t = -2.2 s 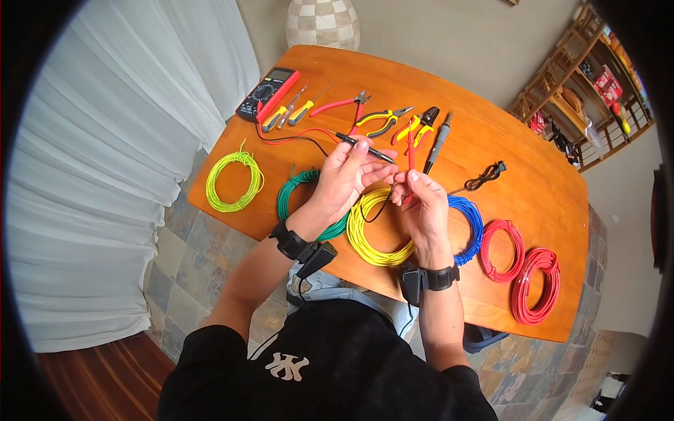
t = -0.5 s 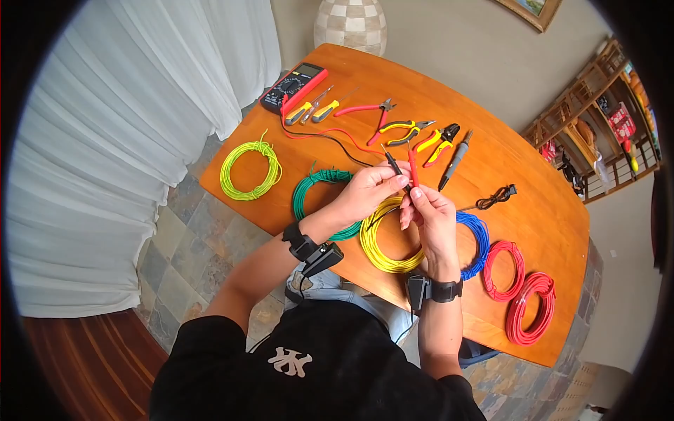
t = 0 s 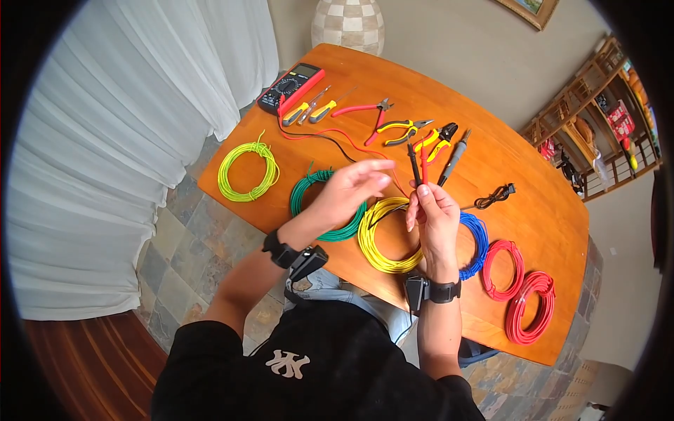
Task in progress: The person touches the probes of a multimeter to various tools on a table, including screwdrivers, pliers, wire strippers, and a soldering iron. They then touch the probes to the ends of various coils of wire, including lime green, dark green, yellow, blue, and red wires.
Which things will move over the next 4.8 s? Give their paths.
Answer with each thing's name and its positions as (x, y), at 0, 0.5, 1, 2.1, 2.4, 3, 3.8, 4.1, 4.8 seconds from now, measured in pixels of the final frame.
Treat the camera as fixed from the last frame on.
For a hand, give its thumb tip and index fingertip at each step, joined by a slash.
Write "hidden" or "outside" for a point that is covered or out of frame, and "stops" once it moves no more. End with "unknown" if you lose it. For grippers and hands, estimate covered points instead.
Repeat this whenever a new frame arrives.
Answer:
black multimeter probe: (415, 168) (416, 167) (413, 169) (418, 176) (413, 161) (332, 138) (324, 139) (304, 146) hidden
red multimeter probe: (424, 168) (426, 170) (423, 170) (428, 177) (424, 161) (342, 133) (335, 136) (312, 145) (286, 157)
left hand: (383, 179)/(395, 169) (275, 192)/(280, 185) (281, 196)/(286, 192) (266, 186)/(269, 183) (251, 154)/(248, 148) (270, 149)/(267, 139) (273, 198)/(259, 146) (270, 159)/(265, 142) (266, 156)/(266, 154)
right hand: (423, 187)/(410, 183) (424, 186)/(411, 182) (419, 188)/(407, 184) (425, 195)/(413, 195) (420, 182)/(408, 177) (350, 151)/(343, 157) (339, 155)/(331, 160) (319, 158)/(316, 169) (300, 172)/(305, 173)

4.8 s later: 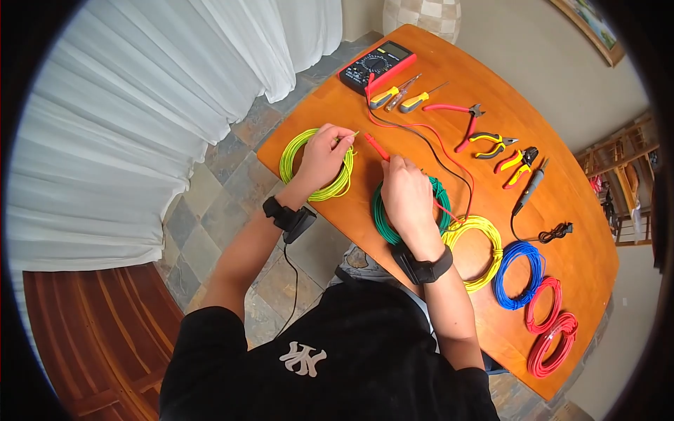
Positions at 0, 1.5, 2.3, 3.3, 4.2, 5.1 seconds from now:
black multimeter probe: hidden (385, 161) (391, 160) (339, 147) stops
red multimeter probe: (379, 149) (415, 152) (433, 156) (400, 162) (369, 168) (368, 168)
left hand: (349, 140)/(349, 137) (380, 156)/(387, 159) (389, 162)/(407, 160) (335, 154)/(345, 152) (335, 149)/(337, 138) (334, 147)/(337, 134)
right hand: (393, 170)/(397, 171) (418, 165)/(401, 169) (433, 172)/(417, 175) (420, 189)/(417, 169) (381, 196)/(384, 180) (380, 194)/(382, 181)

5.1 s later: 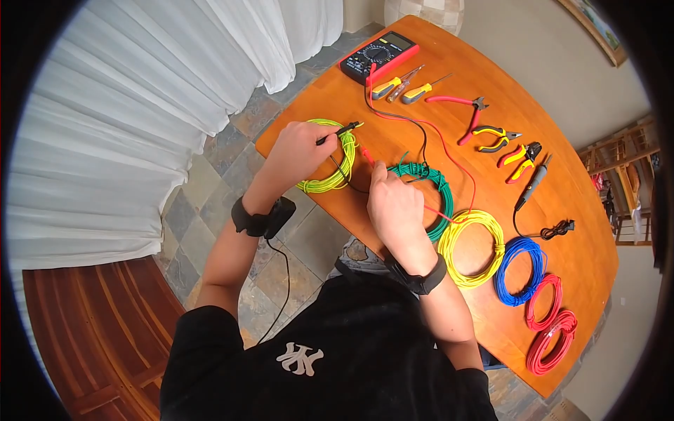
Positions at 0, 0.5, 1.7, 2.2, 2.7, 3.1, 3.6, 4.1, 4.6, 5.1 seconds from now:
black multimeter probe: (337, 134) (334, 134) (339, 132) (339, 133) (381, 164) (385, 167) (384, 166) (384, 167) (383, 166) (395, 178)
red multimeter probe: (370, 160) (368, 159) (369, 157) (368, 158) (453, 178) (443, 179) (442, 180) (441, 180) (442, 179) (529, 197)
left hand: (335, 138)/(338, 125) (331, 139)/(336, 126) (336, 138)/(339, 125) (337, 137)/(340, 126) (377, 174)/(381, 160) (382, 174)/(385, 161) (380, 174)/(383, 159) (379, 175)/(383, 159) (377, 174)/(381, 159) (386, 190)/(392, 173)
right hand: (381, 187)/(384, 174) (382, 188)/(385, 176) (381, 188)/(385, 174) (381, 188)/(384, 173) (465, 202)/(465, 187) (455, 203)/(455, 188) (453, 204)/(455, 190) (453, 205)/(454, 189) (454, 206)/(455, 189) (522, 221)/(529, 201)

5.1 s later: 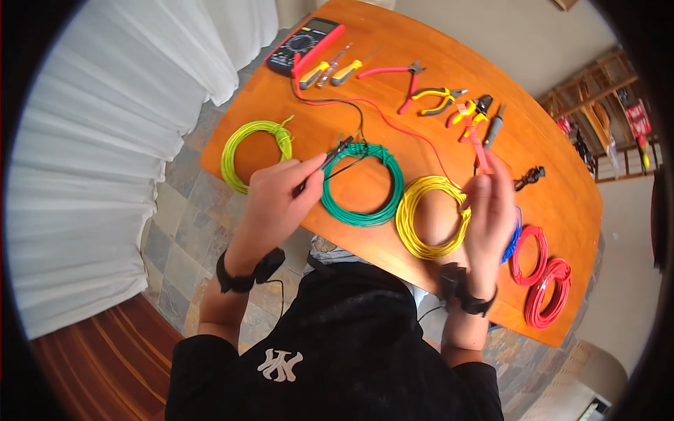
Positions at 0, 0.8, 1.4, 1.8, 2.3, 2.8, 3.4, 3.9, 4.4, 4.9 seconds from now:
black multimeter probe: (324, 164) (404, 195) (401, 189) (402, 191) (404, 191) (402, 189) (472, 212) (503, 249) (498, 252) (493, 255)
red multimeter probe: (479, 151) (481, 224) (477, 224) (477, 222) (477, 225) (478, 226) (561, 293) (508, 273) (506, 267) (505, 266)
left hand: (318, 178)/(321, 159) (389, 204)/(403, 190) (385, 199)/(400, 184) (386, 201)/(400, 188) (387, 201)/(402, 186) (385, 201)/(399, 187) (444, 220)/(470, 206) (490, 256)/(500, 248) unknown
right hand: (477, 178)/(481, 156) (492, 242)/(496, 233) (488, 242)/(490, 233) (489, 241)/(491, 233) (488, 243)/(491, 235) (489, 244)/(492, 234) (546, 297)/(554, 283) (497, 283)/(511, 274) (494, 280)/(510, 269) (494, 279)/(509, 268)

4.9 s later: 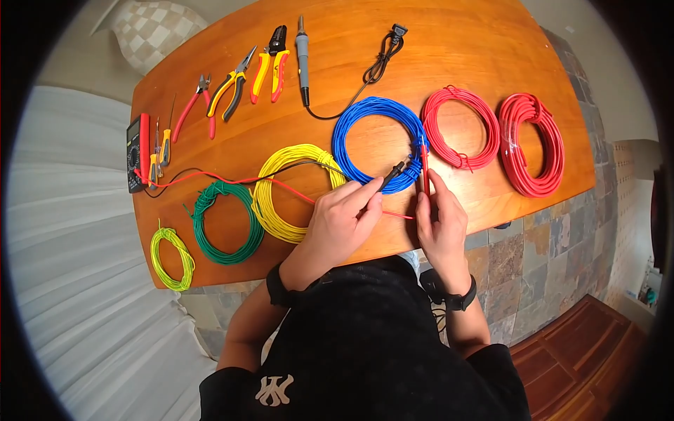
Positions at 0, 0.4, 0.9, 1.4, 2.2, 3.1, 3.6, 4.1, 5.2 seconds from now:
black multimeter probe: (386, 179) (386, 178) (383, 181) (455, 101) (449, 96) (449, 98) (468, 87) (503, 71) hidden
red multimeter probe: (425, 172) (429, 172) (448, 175) (462, 197) (454, 198) (453, 196) (498, 197) (512, 174) hidden
left hand: (377, 197)/(380, 179) (378, 199)/(379, 181) (372, 201)/(377, 180) (453, 108)/(451, 97) (447, 102)/(445, 92) (446, 103)/(444, 92) (464, 90)/(460, 81) (503, 71)/(494, 63) unknown
right hand: (423, 196)/(432, 170) (426, 196)/(435, 172) (436, 200)/(448, 177) (444, 211)/(443, 204) (438, 212)/(436, 206) (440, 211)/(437, 207) (477, 202)/(473, 197) (504, 172)/(496, 173) unknown

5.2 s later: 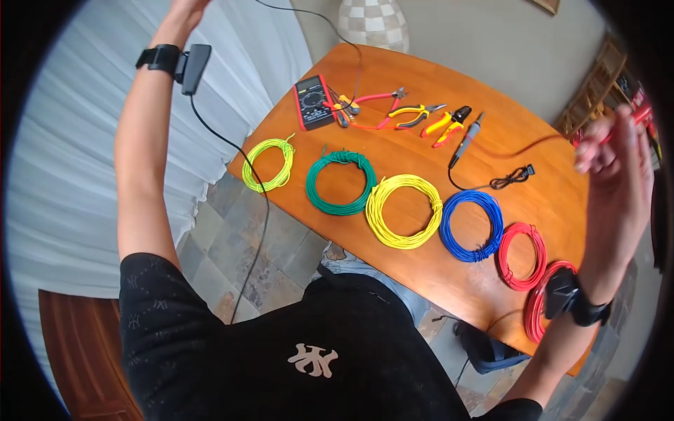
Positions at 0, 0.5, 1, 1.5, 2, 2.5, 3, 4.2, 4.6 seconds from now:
black multimeter probe: hidden hidden hidden (581, 256) (578, 275) (577, 276) (577, 277) (588, 135) (182, 109)
red multimeter probe: (627, 122) (650, 183) hidden (535, 319) (532, 316) (531, 313) (530, 313) (582, 303) (393, 22)
red and black multimeter: (314, 102) (304, 110) (321, 119) stops

